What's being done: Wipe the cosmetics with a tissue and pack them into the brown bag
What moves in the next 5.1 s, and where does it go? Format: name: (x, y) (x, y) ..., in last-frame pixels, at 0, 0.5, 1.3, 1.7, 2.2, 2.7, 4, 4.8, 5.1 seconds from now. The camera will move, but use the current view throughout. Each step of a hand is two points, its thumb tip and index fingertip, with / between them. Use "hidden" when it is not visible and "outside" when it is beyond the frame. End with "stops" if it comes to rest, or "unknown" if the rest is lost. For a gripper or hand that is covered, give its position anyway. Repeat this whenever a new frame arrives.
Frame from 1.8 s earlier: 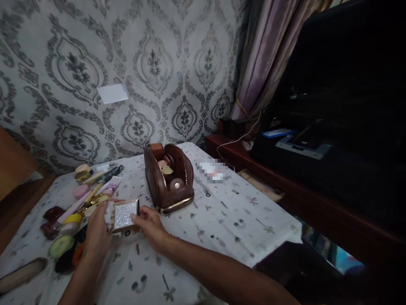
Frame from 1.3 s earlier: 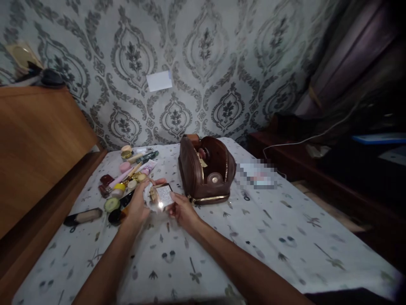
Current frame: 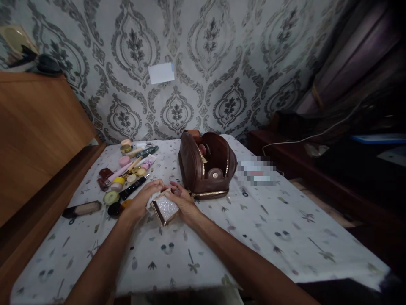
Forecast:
square gold compact with glitter lid: (165, 209) (162, 226) (169, 203) (174, 192) (173, 189) (160, 194) (165, 189) (162, 188) (167, 182)
white tissue: (152, 200) (160, 200) (160, 186) (160, 180) (159, 179) (147, 178) (154, 176) (149, 177) (157, 174)
left hand: (166, 187)/(162, 192) (169, 185)/(165, 192) (164, 179)/(166, 181) (167, 185)/(163, 172) (166, 191)/(164, 171) (152, 175)/(152, 171) (159, 182)/(158, 170) (155, 176)/(154, 171) (165, 188)/(160, 167)
right hand: (165, 193)/(170, 183) (155, 210)/(159, 189) (170, 184)/(169, 184) (177, 180)/(178, 182) (176, 181)/(176, 183) (164, 193)/(162, 182) (167, 188)/(169, 183) (167, 188)/(168, 185) (170, 185)/(174, 182)

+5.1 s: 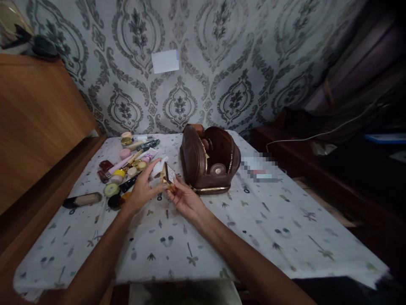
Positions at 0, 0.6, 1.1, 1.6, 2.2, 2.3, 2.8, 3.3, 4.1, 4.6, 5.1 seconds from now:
square gold compact with glitter lid: (168, 176) (171, 176) (172, 182) (174, 182) (172, 180) (172, 180) (171, 175) (171, 177) (172, 176) (171, 184) (180, 181)
white tissue: (159, 168) (157, 170) (168, 176) (176, 179) (164, 178) (164, 178) (175, 181) (162, 178) (167, 198) (157, 176) (173, 185)
left hand: (167, 182)/(162, 160) (160, 173)/(161, 164) (167, 182)/(174, 170) (174, 189)/(185, 179) (165, 179)/(169, 171) (164, 179)/(170, 171) (173, 189)/(183, 183) (163, 179)/(167, 173) (170, 180)/(175, 181) (149, 166)/(152, 164) (174, 185)/(179, 177)
right hand: (172, 179)/(176, 176) (181, 171)/(178, 172) (178, 174)/(179, 173) (176, 176)/(181, 174) (179, 173)/(180, 173) (179, 173)/(180, 172) (178, 174)/(181, 172) (180, 173)/(180, 172) (180, 173)/(181, 172) (178, 173)/(175, 172) (177, 175)/(176, 174)

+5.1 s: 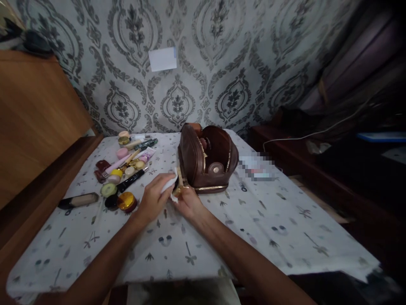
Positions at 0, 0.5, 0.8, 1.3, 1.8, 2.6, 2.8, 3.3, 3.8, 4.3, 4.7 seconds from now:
square gold compact with glitter lid: (178, 180) (184, 182) (177, 187) (176, 182) (175, 182) (177, 180) (177, 180) (175, 184) (170, 184) stops
white tissue: (171, 185) (178, 180) (173, 178) (167, 187) (167, 188) (175, 192) (172, 193) (161, 184) (159, 183) (154, 180) (153, 181)
left hand: (172, 184)/(177, 176) (173, 191)/(187, 180) (169, 185)/(181, 174) (165, 179)/(169, 173) (165, 179)/(164, 177) (177, 197)/(183, 195) (171, 197)/(178, 198) (164, 184)/(167, 180) (160, 172)/(162, 171) (160, 171)/(158, 166) (160, 173)/(158, 166)
right hand: (175, 175)/(174, 173) (183, 172)/(176, 174) (178, 173)/(175, 175) (182, 170)/(172, 170) (181, 169)/(172, 170) (183, 168)/(172, 173) (183, 168)/(172, 172) (181, 170)/(173, 175) (175, 171)/(169, 173) (169, 179)/(175, 186) (166, 207)/(173, 161)

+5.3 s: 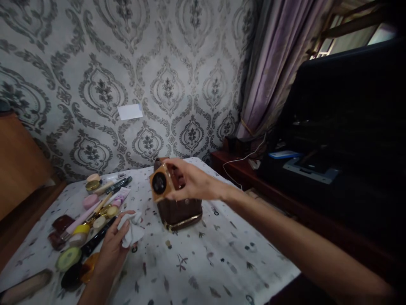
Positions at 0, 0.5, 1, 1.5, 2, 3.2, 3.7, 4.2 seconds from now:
square gold compact with glitter lid: (162, 182) (178, 177) hidden hidden hidden hidden hidden hidden
white tissue: (131, 229) (137, 235) (139, 237) (141, 238) (146, 244) (152, 249) (155, 251) (154, 253)
left hand: (133, 219)/(133, 212) (137, 222)/(138, 217) (141, 226)/(143, 220) (144, 228)/(147, 223) (152, 235)/(153, 229) (157, 243)/(159, 238) (158, 245)/(161, 240) (159, 246)/(162, 240)
right hand: (165, 200)/(161, 173) (185, 186)/(176, 175) (186, 184)/(176, 174) (186, 182)/(178, 174) (185, 179)/(182, 177) (183, 183)/(177, 176) (173, 186)/(170, 189) (174, 183)/(169, 185)

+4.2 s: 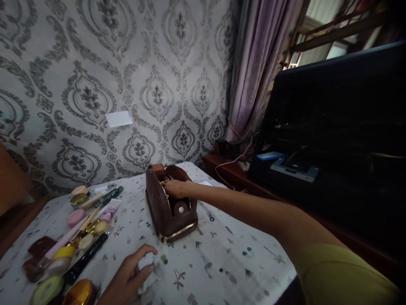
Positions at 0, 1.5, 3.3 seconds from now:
right hand: (167, 191)/(163, 193) (110, 267)/(129, 274) (105, 266)/(121, 285)

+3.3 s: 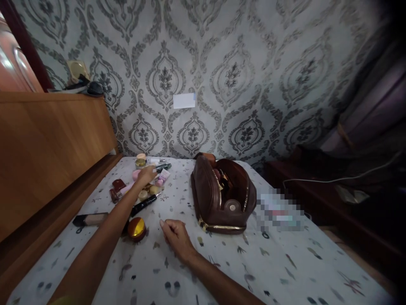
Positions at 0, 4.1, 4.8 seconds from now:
white tissue: hidden (140, 155) (165, 211)
round gold jar with pale gold lid: (140, 163) (146, 157) (176, 219)
left hand: (157, 173)/(155, 168) (150, 157)/(145, 158) (166, 208)/(167, 200)
right hand: (159, 219)/(167, 239) (162, 222)/(167, 235) (165, 228)/(174, 207)

